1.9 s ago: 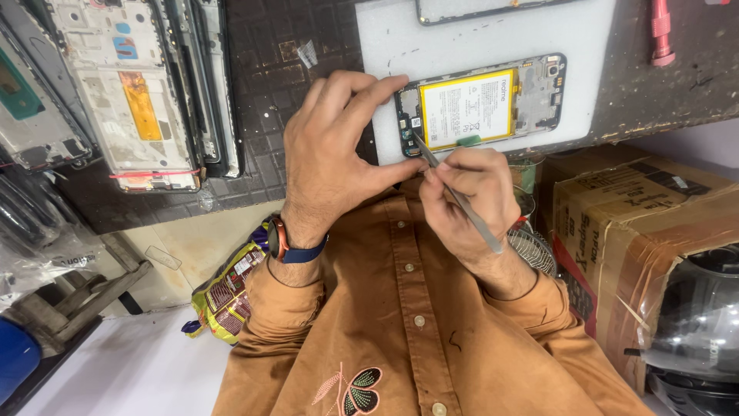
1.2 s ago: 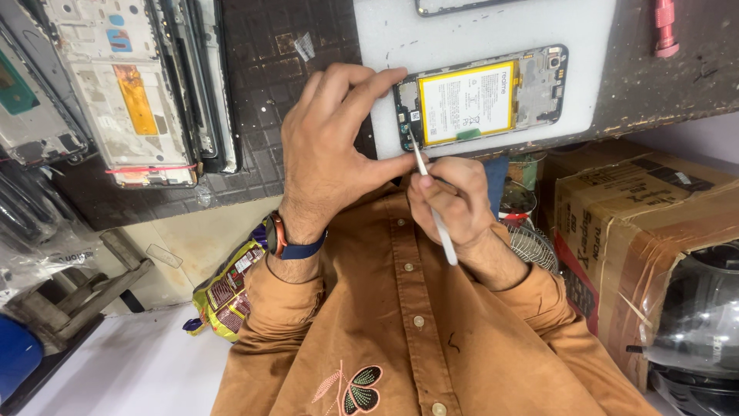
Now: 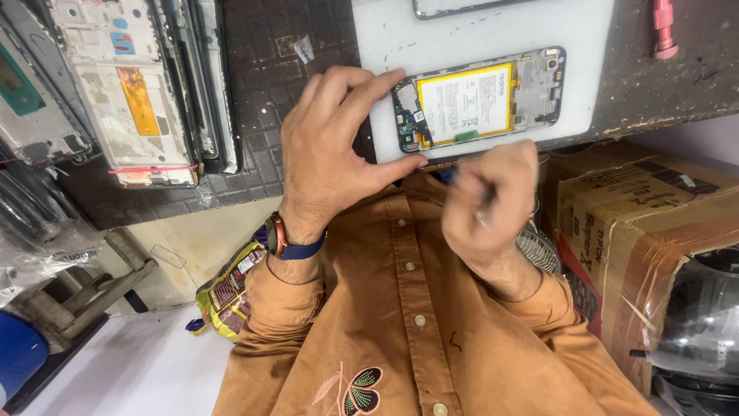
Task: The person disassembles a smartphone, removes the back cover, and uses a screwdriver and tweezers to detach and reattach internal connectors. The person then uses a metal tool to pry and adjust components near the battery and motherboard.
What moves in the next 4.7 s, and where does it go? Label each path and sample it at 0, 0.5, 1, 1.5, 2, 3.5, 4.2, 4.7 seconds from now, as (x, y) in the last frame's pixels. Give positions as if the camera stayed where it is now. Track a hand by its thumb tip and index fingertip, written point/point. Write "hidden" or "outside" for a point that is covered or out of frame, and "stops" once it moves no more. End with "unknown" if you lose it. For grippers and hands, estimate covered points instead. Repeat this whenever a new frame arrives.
metal tweezers: (483, 208) (446, 144) (447, 147) hidden hidden outside stops
thin antenna cable: hidden hidden hidden hidden hidden hidden (479, 249) (460, 199)
left hand: (418, 160)/(396, 75) (412, 151)/(398, 72) (410, 153)/(409, 81) (416, 157)/(391, 61) (419, 157)/(396, 66) (420, 182)/(409, 150) (439, 203)/(443, 181) (419, 201)/(437, 195)
right hand: (451, 169)/(468, 159) (425, 141)/(443, 128) (427, 140)/(445, 129) (697, 60)/(701, 74) (665, 15)/outside (490, 200)/(502, 196) (511, 258)/(514, 246) (467, 207)/(474, 201)

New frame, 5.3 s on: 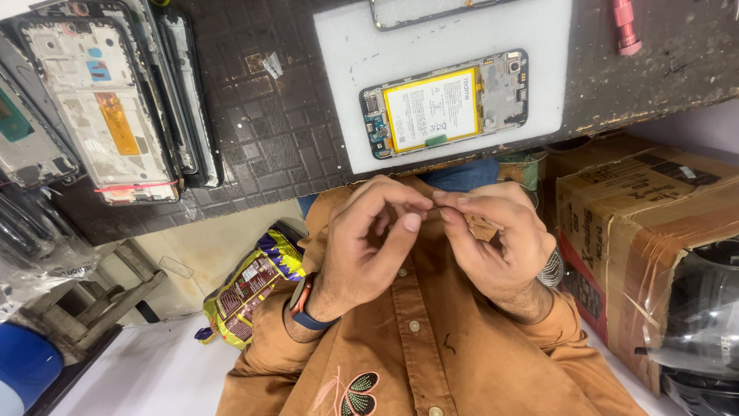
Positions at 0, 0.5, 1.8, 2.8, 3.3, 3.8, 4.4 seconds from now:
thin antenna cable: (436, 207) (429, 203) (435, 151) (440, 147) (406, 167) (403, 173) (400, 156)
left hand: (415, 211)/(420, 203) (418, 208)/(416, 196) (377, 135)/(373, 126) (385, 152)/(384, 141) (393, 171)/(389, 166) (393, 180)/(393, 177) (378, 164)/(383, 158)
right hand: (445, 202)/(471, 197) (430, 208)/(440, 201) (487, 167)/(495, 162) (451, 179)/(466, 164) (403, 179)/(417, 172) (403, 173)/(414, 169) (412, 155)/(419, 151)

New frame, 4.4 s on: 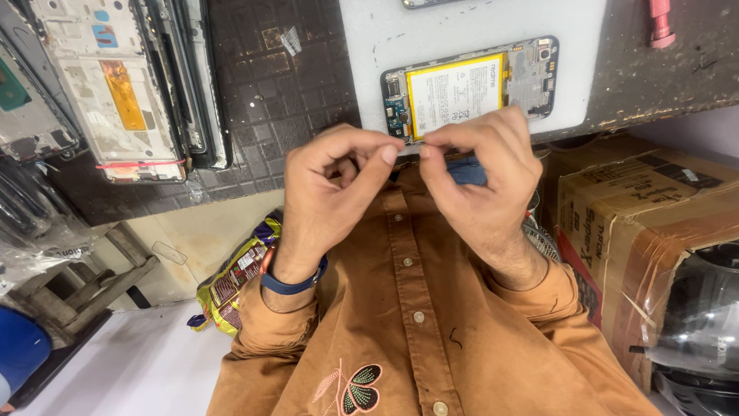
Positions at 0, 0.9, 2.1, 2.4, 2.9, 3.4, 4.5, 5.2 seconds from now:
thin antenna cable: (416, 142) (410, 106) (408, 120) (399, 99) (397, 103) (397, 103) (399, 106) (401, 107)
left hand: (392, 150)/(397, 143) (382, 118)/(383, 100) (394, 129)/(389, 120) (376, 123)/(377, 98) (379, 125)/(377, 106) (383, 125)/(382, 106) (386, 140)/(392, 106) (399, 127)/(387, 111)
right hand: (428, 142)/(436, 137) (421, 106)/(429, 104) (421, 118)/(427, 116) (415, 104)/(420, 99) (408, 105)/(413, 100) (407, 106)/(413, 103) (410, 104)/(417, 101) (412, 110)/(416, 104)

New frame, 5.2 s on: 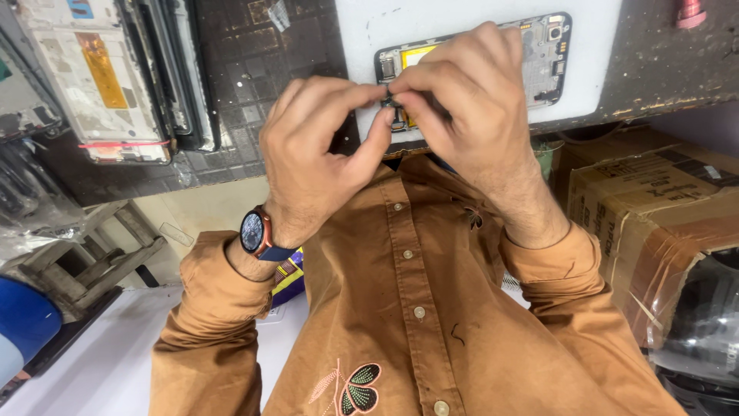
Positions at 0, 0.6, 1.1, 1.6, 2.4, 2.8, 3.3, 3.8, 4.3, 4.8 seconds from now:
thin antenna cable: (389, 90) (387, 93) (388, 82) (387, 85) (386, 85) (388, 86) (387, 85) (385, 84) (399, 86) (412, 99)
left hand: (387, 111)/(374, 93) (381, 103)/(374, 102) (361, 105)/(360, 83) (359, 114)/(369, 88) (362, 114)/(369, 87) (362, 119)/(371, 92) (362, 128)/(365, 90) (360, 125)/(368, 91) (366, 130)/(375, 93) (364, 130)/(375, 89)
right hand: (401, 94)/(404, 86) (401, 94)/(407, 92) (409, 90)/(411, 90) (401, 93)/(405, 90) (398, 94)/(403, 89) (400, 93)/(405, 88) (401, 91)/(404, 82) (402, 91)/(402, 87) (421, 97)/(418, 88) (429, 109)/(431, 105)

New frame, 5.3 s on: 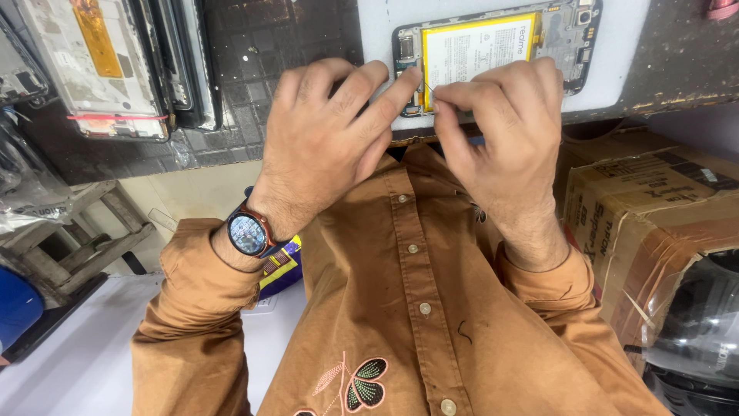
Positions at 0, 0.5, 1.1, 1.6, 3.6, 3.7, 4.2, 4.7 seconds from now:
metal tweezers: hidden hidden hidden hidden hidden outside (518, 74) (504, 81)
thin antenna cable: (431, 91) (428, 101) (417, 109) (419, 114) (415, 113) stops
left hand: (380, 121)/(404, 76) (382, 119)/(407, 80) (386, 115)/(405, 80) (408, 111)/(401, 78) (414, 121)/(391, 78) (414, 120)/(390, 80) (416, 125)/(389, 81) (414, 126)/(390, 79)
right hand: (439, 99)/(448, 96) (438, 107)/(445, 101) (409, 131)/(421, 127) (414, 141)/(423, 135) unknown

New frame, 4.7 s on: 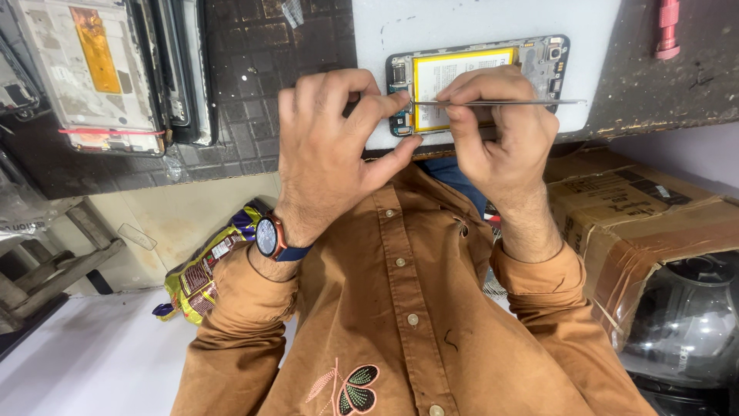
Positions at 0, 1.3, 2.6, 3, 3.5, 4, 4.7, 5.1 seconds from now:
metal tweezers: (499, 103) (494, 110) (522, 172) (544, 199) (430, 178) (433, 179) (442, 152) (410, 144)
left hand: (416, 141)/(395, 99) (415, 139)/(394, 96) (411, 142)/(396, 93) (411, 143)/(398, 94) (404, 142)/(397, 92) (408, 137)/(394, 92) (390, 131)/(388, 91) (381, 126)/(384, 88)
right hand: (448, 97)/(464, 91) (441, 101)/(455, 97) (465, 152)/(485, 139) (480, 171)/(493, 162) (408, 171)/(428, 148) (424, 175)/(414, 156) (460, 137)/(441, 125) (414, 132)/(414, 123)

